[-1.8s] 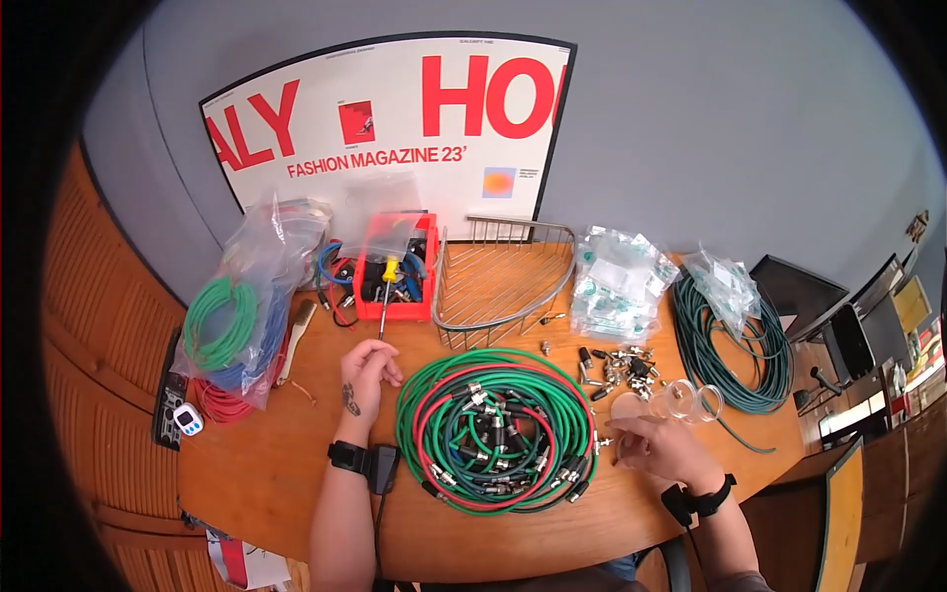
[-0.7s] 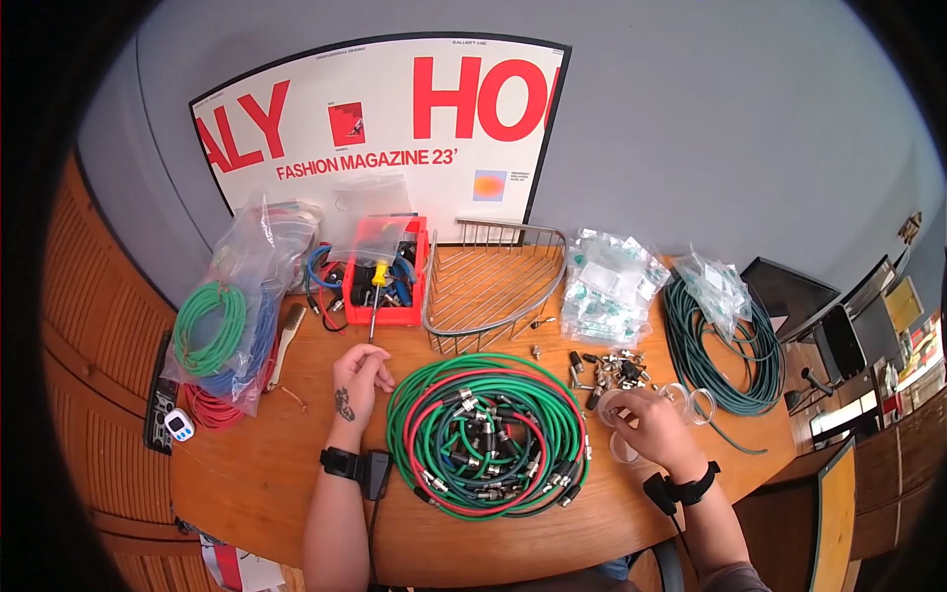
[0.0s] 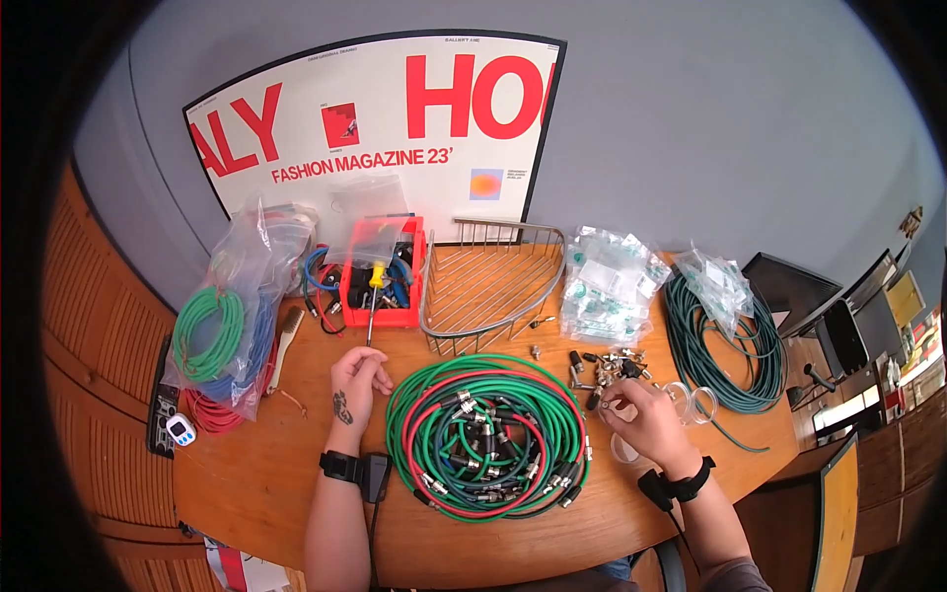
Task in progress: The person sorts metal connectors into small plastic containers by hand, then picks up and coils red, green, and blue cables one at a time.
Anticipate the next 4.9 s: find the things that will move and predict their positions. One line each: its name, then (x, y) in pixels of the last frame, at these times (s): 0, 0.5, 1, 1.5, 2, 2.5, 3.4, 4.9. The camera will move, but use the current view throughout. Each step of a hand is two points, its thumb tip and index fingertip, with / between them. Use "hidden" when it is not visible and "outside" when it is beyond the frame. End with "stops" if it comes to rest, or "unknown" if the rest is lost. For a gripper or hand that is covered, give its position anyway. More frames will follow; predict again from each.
right hand: (606, 413)/(610, 398) (611, 411)/(612, 401) (612, 414)/(612, 410) (613, 420)/(611, 415) (595, 390)/(588, 380) (585, 384)/(586, 380) (673, 411)/(668, 404) (649, 361)/(643, 349)

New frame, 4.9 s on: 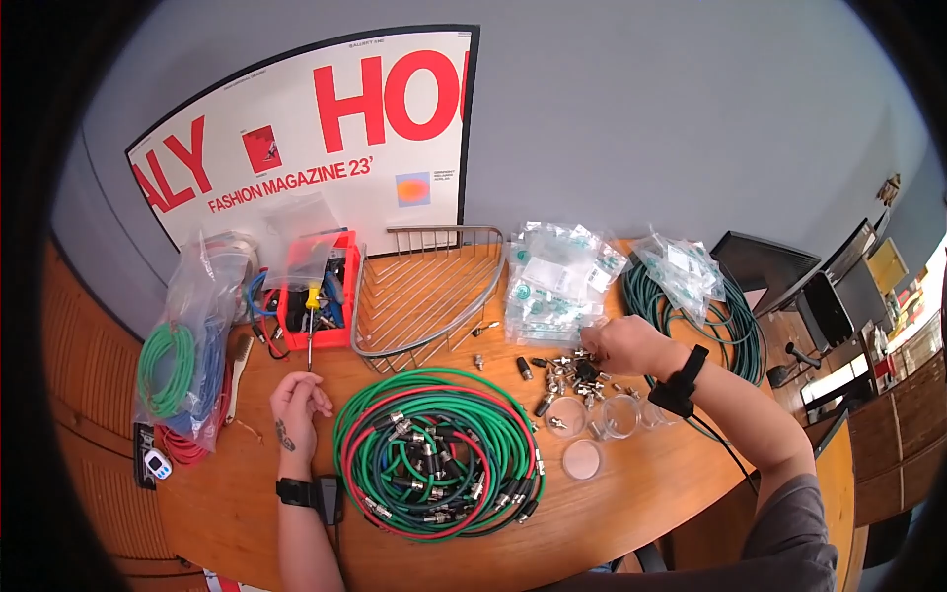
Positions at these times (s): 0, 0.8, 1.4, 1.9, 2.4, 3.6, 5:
chunky black adapter: (584, 369) (584, 369) (583, 369) (586, 368) (640, 400) hidden hidden
right hand: (605, 361)/(598, 349) (600, 373)/(581, 356) (596, 379)/(582, 363) (601, 372)/(592, 360) (653, 399)/(649, 389) (589, 379)/(595, 362) (590, 372)/(592, 364)

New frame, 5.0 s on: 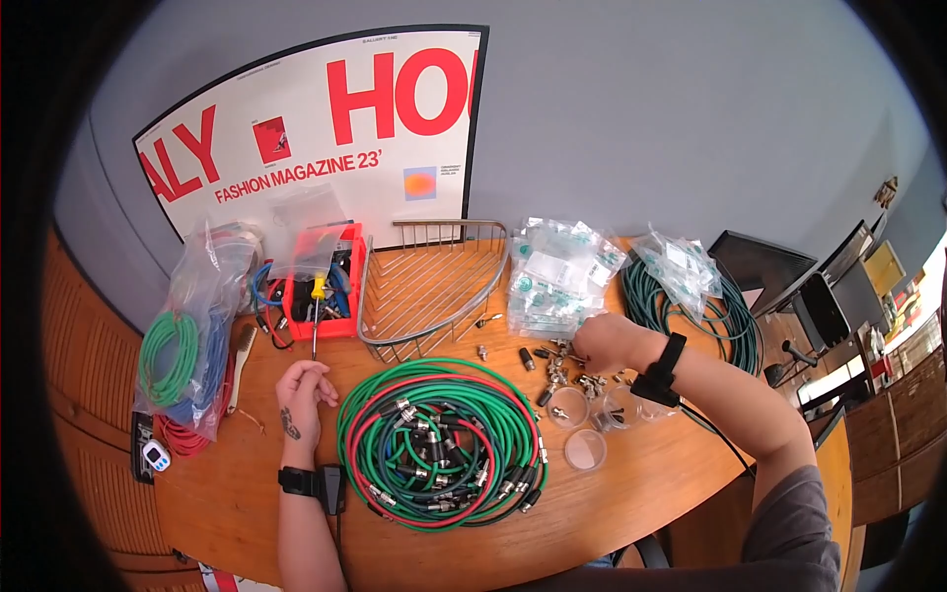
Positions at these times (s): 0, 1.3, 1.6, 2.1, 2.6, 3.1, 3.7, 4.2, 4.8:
right hand: (592, 363)/(593, 356) (586, 376)/(586, 371) (576, 377)/(578, 372) (587, 384)/(586, 373) (595, 380)/(593, 369) (594, 377)/(582, 367) (620, 376)/(619, 366) (594, 353)/(586, 348) (555, 355)/(540, 346)

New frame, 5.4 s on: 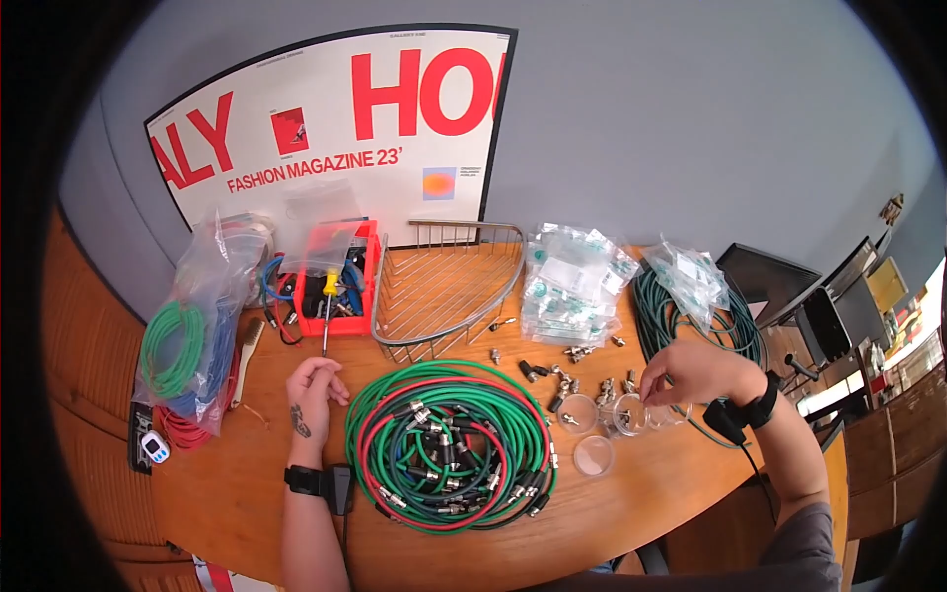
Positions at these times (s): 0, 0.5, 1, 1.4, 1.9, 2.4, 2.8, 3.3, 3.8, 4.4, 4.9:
black connector with metal tip: (527, 370) (527, 370) (527, 370) (527, 370) (527, 370) (527, 370) (527, 370) (527, 370) (527, 370) (527, 370) (586, 391)
small black connector: (540, 370) (535, 374) (640, 388) (676, 440) (709, 491) (709, 491) hidden hidden hidden hidden hidden
left hand: (328, 364)/(338, 367) (327, 365)/(337, 368) (328, 365)/(337, 367) (327, 364)/(336, 366) (325, 363)/(335, 367) (321, 361)/(332, 363) (321, 360)/(330, 362) (323, 361)/(332, 363) (445, 398)/(450, 395) (565, 429)/(558, 415) (530, 379)/(531, 378)
right hand: (653, 400)/(649, 398) (548, 380)/(546, 369) (645, 396)/(639, 384) (609, 374)/(602, 369) (516, 334)/(517, 325) (660, 407)/(657, 398) (691, 517)/(680, 520) (737, 492)/(728, 495) (693, 386)/(681, 387) (664, 389)/(657, 377) (677, 387)/(645, 376)

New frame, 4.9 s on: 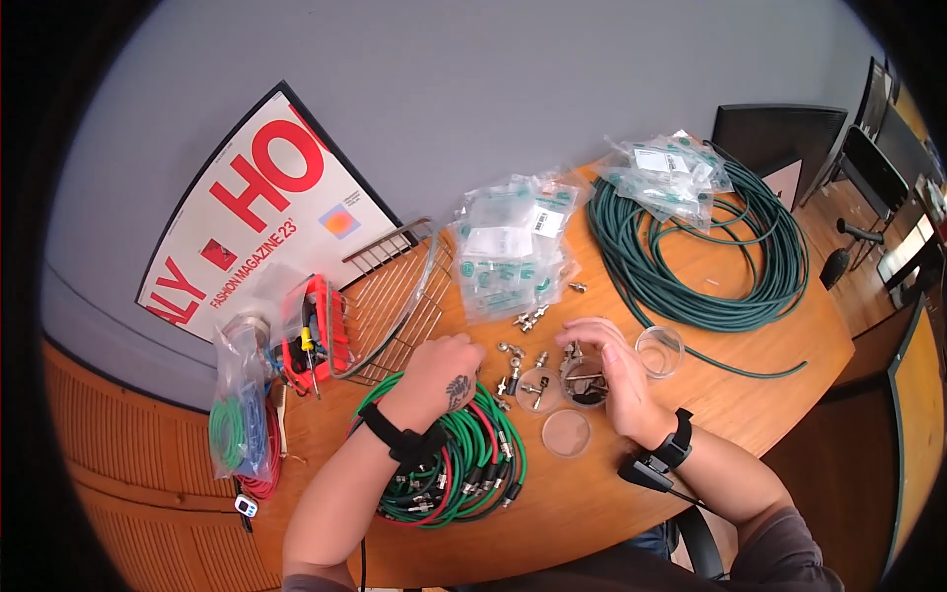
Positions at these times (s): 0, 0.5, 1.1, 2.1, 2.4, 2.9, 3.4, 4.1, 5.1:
clear round plastic container: (586, 380) (590, 378) (585, 380) (586, 380) (589, 381) (586, 380) (574, 413) (555, 445) (565, 446)
black connector with metal tip: (511, 376) (571, 389) hidden hidden hidden hidden hidden hidden hidden
left hand: (467, 370)/(470, 367) (575, 393)/(574, 375) (512, 389)/(499, 383) (544, 393)/(525, 387) (576, 376)/(566, 374) (558, 432)/(549, 422) (537, 499)/(545, 488) (545, 439)/(547, 412) (601, 336)/(605, 322)
right hand: (604, 348)/(566, 341) (619, 333)/(574, 338) (617, 335)/(573, 345) (617, 334)/(572, 343) (616, 333)/(572, 343) (619, 332)/(571, 344) (600, 355)/(552, 391) (572, 384)/(529, 397) (547, 449)/(539, 435)

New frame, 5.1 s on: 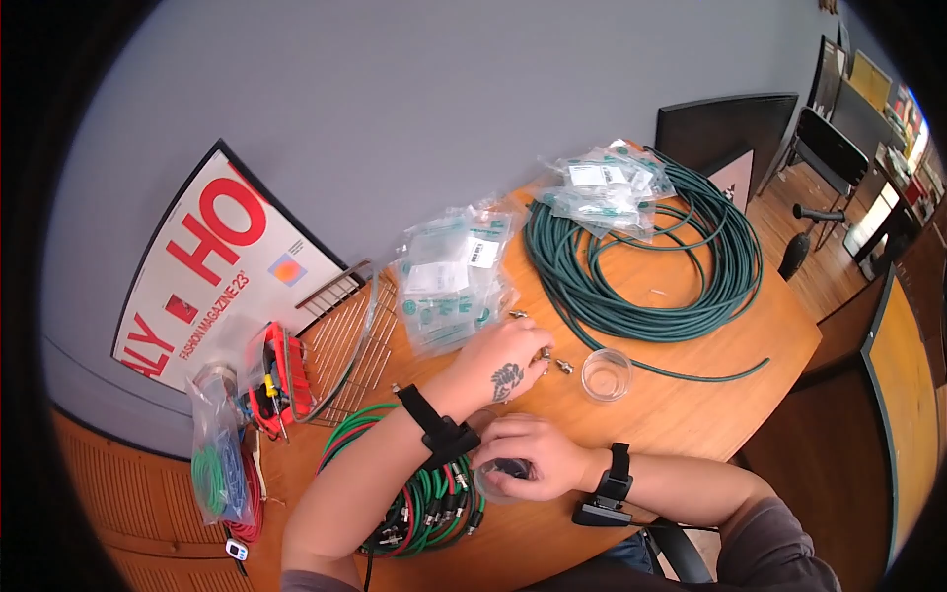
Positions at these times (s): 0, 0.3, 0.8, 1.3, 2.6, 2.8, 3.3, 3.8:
clear round plastic container: (506, 477) (509, 487) (511, 480) (511, 480) (493, 488) (486, 491) (466, 508) (477, 504)
clear round plastic lid: (505, 474) (505, 484) (511, 469) (532, 410) (495, 480) hidden hidden hidden
left hand: (541, 362)/(544, 348) (550, 360)/(551, 335) (537, 351)/(540, 344) (493, 439)/(497, 426) (511, 502)/(489, 465) (510, 499)/(505, 466) (505, 494)/(515, 458) (504, 496)/(515, 471)
right hand: (495, 478)/(484, 466) (494, 508)/(481, 479) (498, 489)/(485, 460) (546, 389)/(516, 386) (519, 502)/(511, 428) (512, 501)/(507, 424) (509, 501)/(508, 415) (512, 503)/(510, 414)

